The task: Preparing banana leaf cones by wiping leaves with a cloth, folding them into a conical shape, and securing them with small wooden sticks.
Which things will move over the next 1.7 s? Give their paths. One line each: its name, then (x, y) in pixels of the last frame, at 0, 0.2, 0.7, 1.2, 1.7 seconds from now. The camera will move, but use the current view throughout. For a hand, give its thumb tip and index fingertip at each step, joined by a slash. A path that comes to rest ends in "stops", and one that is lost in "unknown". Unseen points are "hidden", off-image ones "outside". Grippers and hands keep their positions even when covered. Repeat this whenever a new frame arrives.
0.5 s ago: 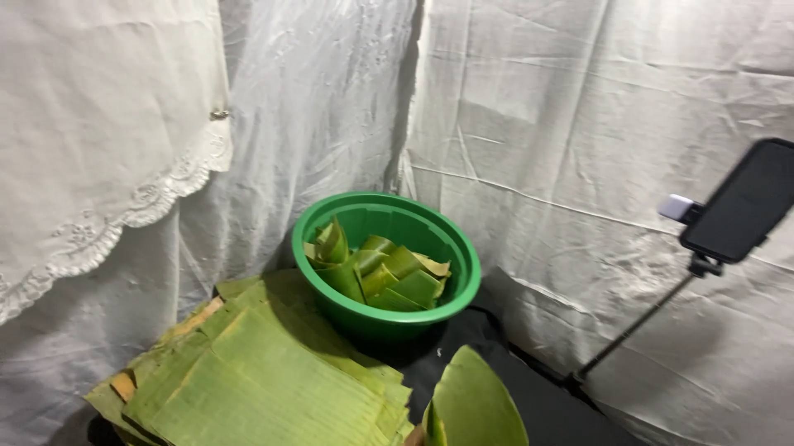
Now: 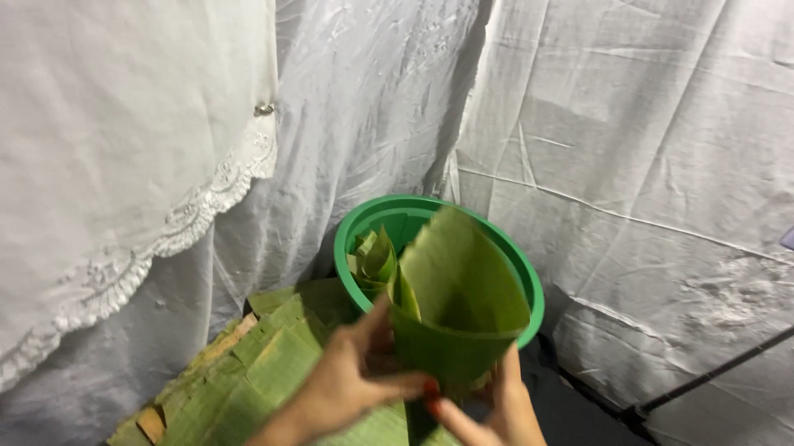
green banana leaf cone: (457, 316) (405, 201) (355, 228) (374, 265) (376, 211)
left hand: (426, 395)/(415, 287) (382, 270)/(337, 176) (360, 267)/(328, 218) (377, 291)/(356, 256) (379, 298)/(376, 266)
right hand: (426, 385)/(473, 300) (390, 285)/(445, 224) (362, 274)/(377, 216) (377, 303)/(391, 260) (375, 240)/(403, 217)

